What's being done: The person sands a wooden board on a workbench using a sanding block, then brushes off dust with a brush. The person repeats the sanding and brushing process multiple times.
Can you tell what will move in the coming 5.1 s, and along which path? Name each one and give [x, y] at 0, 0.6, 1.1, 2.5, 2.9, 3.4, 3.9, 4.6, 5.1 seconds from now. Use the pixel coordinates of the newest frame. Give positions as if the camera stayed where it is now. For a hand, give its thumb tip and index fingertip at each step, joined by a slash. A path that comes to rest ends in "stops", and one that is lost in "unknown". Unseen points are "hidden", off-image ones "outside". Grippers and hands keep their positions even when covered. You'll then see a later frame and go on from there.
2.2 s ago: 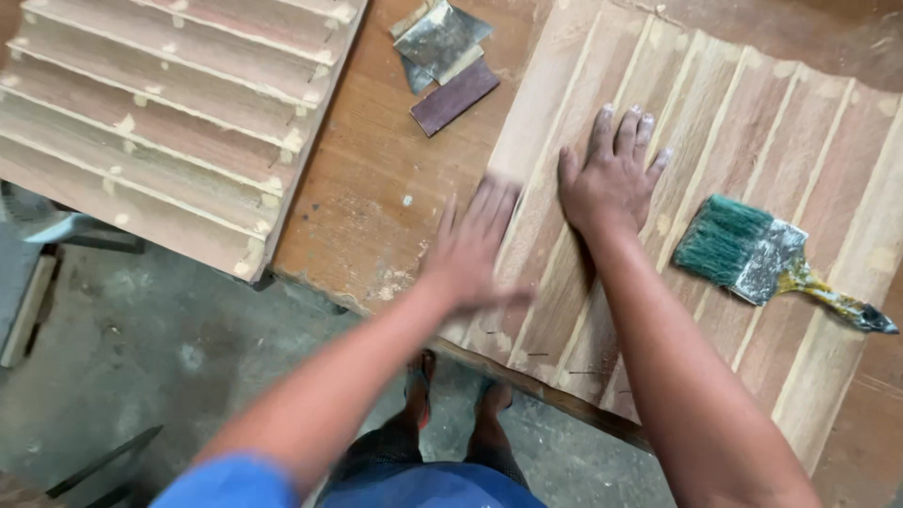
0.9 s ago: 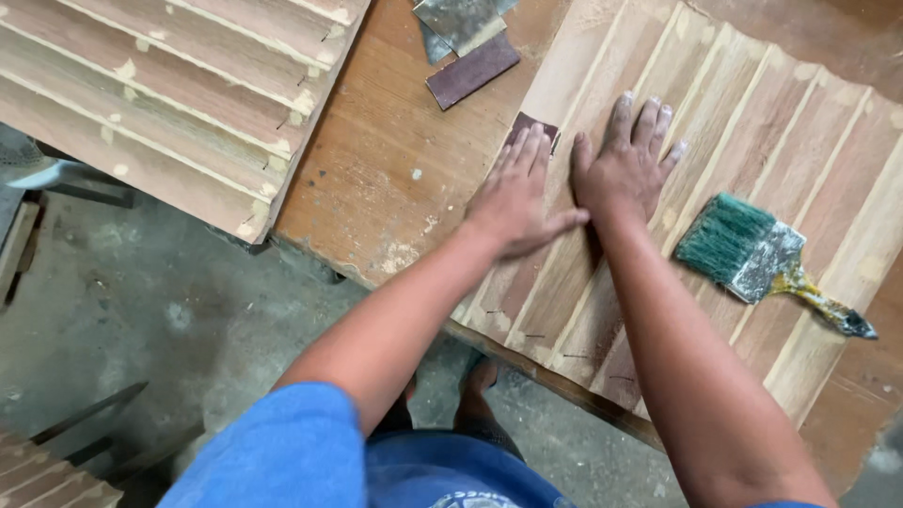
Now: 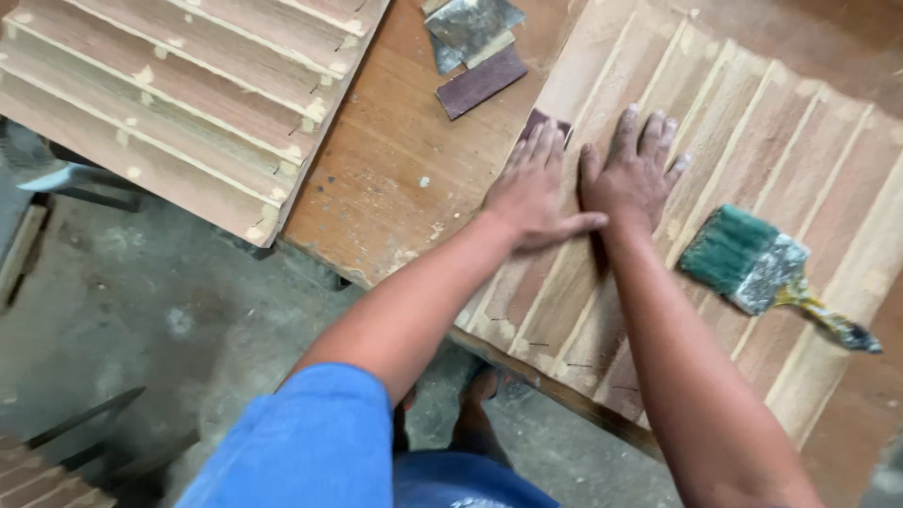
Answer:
maroon sanding block: [543, 134] [529, 166] [522, 173] [545, 132] [549, 130] [546, 143] [550, 127] [479, 253] [479, 259]
left hand: [613, 235]/[562, 140] [584, 246]/[548, 167] [568, 268]/[537, 176] [609, 230]/[562, 140] [618, 235]/[564, 134] [613, 236]/[563, 144] [616, 220]/[564, 131] [528, 366]/[495, 261] [538, 376]/[491, 266]

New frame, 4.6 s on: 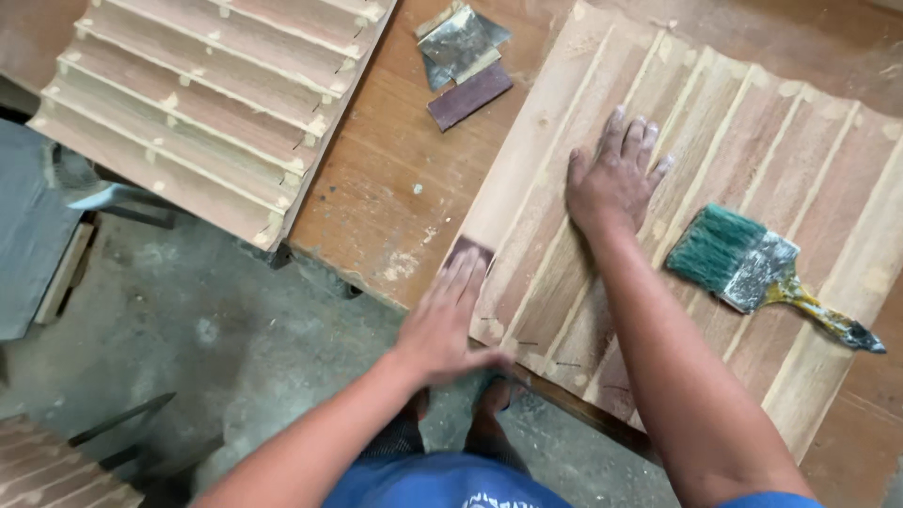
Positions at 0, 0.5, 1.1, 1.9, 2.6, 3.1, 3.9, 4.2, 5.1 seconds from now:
maroon sanding block: [467, 258] [467, 264] [484, 229] [427, 314] [472, 239] [517, 141] [460, 253] [528, 124] [500, 192]
left hand: [514, 369]/[484, 266] [522, 379]/[480, 272] [544, 342]/[502, 228] [396, 296]/[436, 308] [583, 36]/outside [589, 41]/outside [594, 33]/[592, 5] [598, 22]/outside [604, 28]/outside
right hand: [572, 155]/[616, 117] [583, 153]/[617, 114] [582, 152]/[618, 113] [419, 337]/[425, 275] [436, 269]/[454, 230] [411, 147]/[503, 136] [361, 258]/[448, 237] [421, 133]/[510, 115] [392, 200]/[488, 179]

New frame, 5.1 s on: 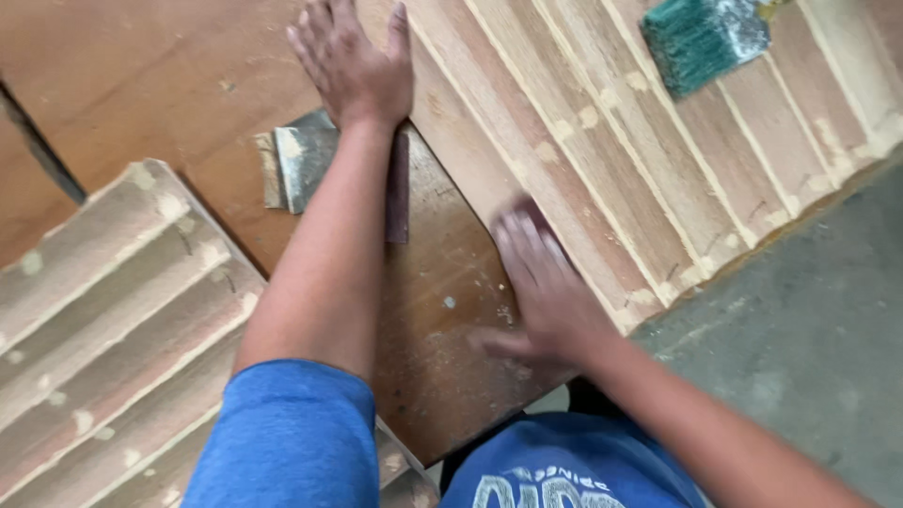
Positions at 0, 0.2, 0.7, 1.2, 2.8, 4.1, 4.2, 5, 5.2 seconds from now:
maroon sanding block: [525, 223] [495, 183] [481, 162] [472, 157] [459, 145] [581, 320] [580, 310] [461, 145] [572, 301]
left hand: [399, 5]/outside [395, 12]/outside [401, 7]/outside [396, 19]/[358, 1] [397, 23]/outside [388, 14]/outside [390, 14]/outside [385, 17]/[357, 6] [387, 14]/outside
right hand: [470, 342]/[500, 227] [445, 313]/[468, 194] [436, 290]/[457, 172] [431, 281]/[447, 163] [426, 292]/[443, 163] [528, 410]/[549, 309] [521, 397]/[541, 298] [418, 275]/[441, 157] [523, 420]/[544, 306]

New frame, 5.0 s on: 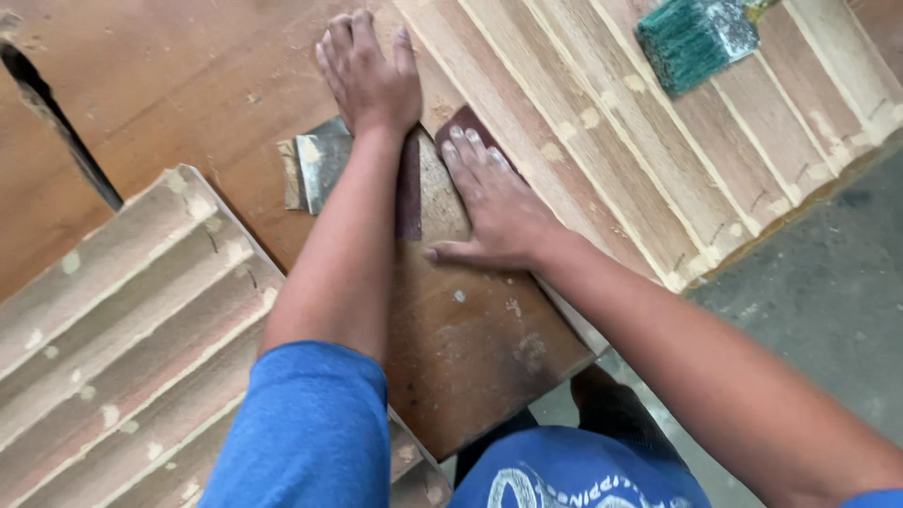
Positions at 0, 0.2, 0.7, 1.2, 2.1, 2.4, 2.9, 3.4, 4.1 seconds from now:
maroon sanding block: [467, 137] [578, 285] [553, 254] [545, 248] [456, 123] [578, 285] [580, 283] [585, 299] [512, 183]
right hand: [428, 262]/[448, 150] [534, 403]/[550, 290] [513, 379]/[528, 255] [511, 367]/[523, 245] [424, 259]/[443, 138] [522, 388]/[542, 268] [522, 388]/[544, 269] [543, 407]/[558, 288] [464, 314]/[482, 184]

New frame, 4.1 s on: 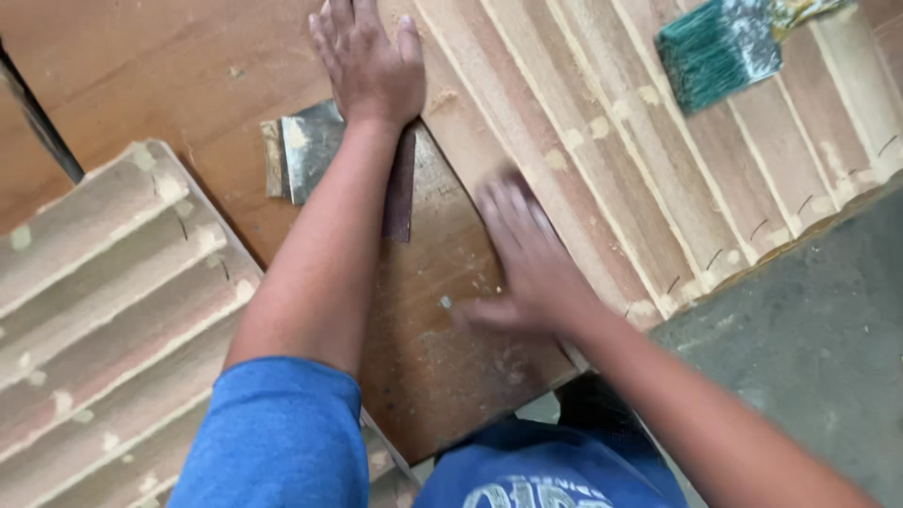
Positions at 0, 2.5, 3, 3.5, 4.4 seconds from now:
maroon sanding block: [509, 195] [560, 316] [559, 303] [450, 108] [494, 356]
green-bristled paintbrush: [744, 42] [744, 42] [744, 42] [744, 42] [751, 19]
left hand: [402, 15]/outside [390, 31]/[380, 11] [392, 54]/[398, 55] unknown
right hand: [447, 326]/[478, 193] [518, 409]/[531, 301] [522, 408]/[534, 298] [489, 138]/[442, 98] [731, 33]/outside

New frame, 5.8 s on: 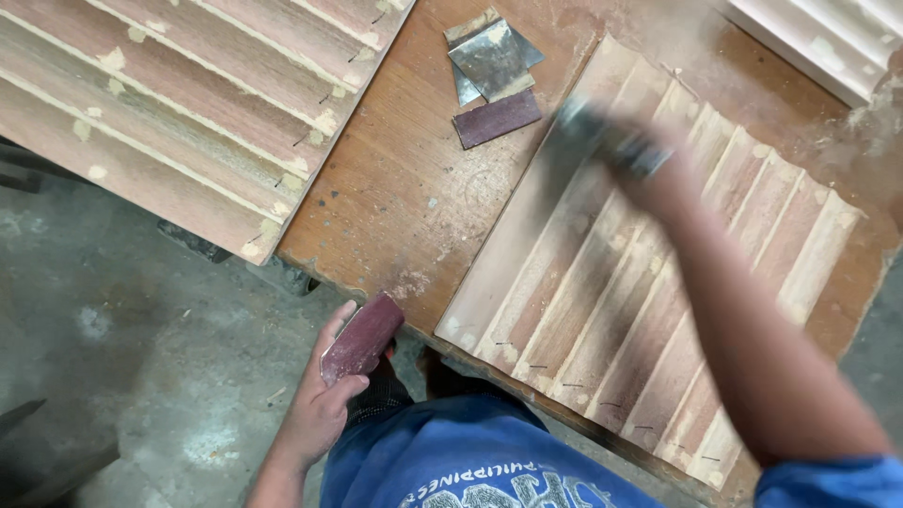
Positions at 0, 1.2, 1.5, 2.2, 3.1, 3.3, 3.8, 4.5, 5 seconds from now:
maroon sanding block: [363, 339] [290, 375] [267, 421] [480, 323] [481, 339] [508, 276] [488, 316] [536, 245] [500, 313]
green-bristled paintbrush: [607, 141] [592, 413] [747, 390] [726, 374] stops
left hand: [363, 379]/[355, 307] [272, 427]/[297, 351] [242, 478]/[266, 406] [474, 376]/[495, 328] [517, 428]/[501, 323] [541, 378]/[515, 272] [518, 409]/[502, 305] [582, 334]/[545, 235] [547, 410]/[505, 302]
right hand: [619, 153]/[600, 129] [610, 403]/[605, 384] [786, 375]/[789, 366] [593, 238]/[637, 220] [571, 256]/[632, 220] stops

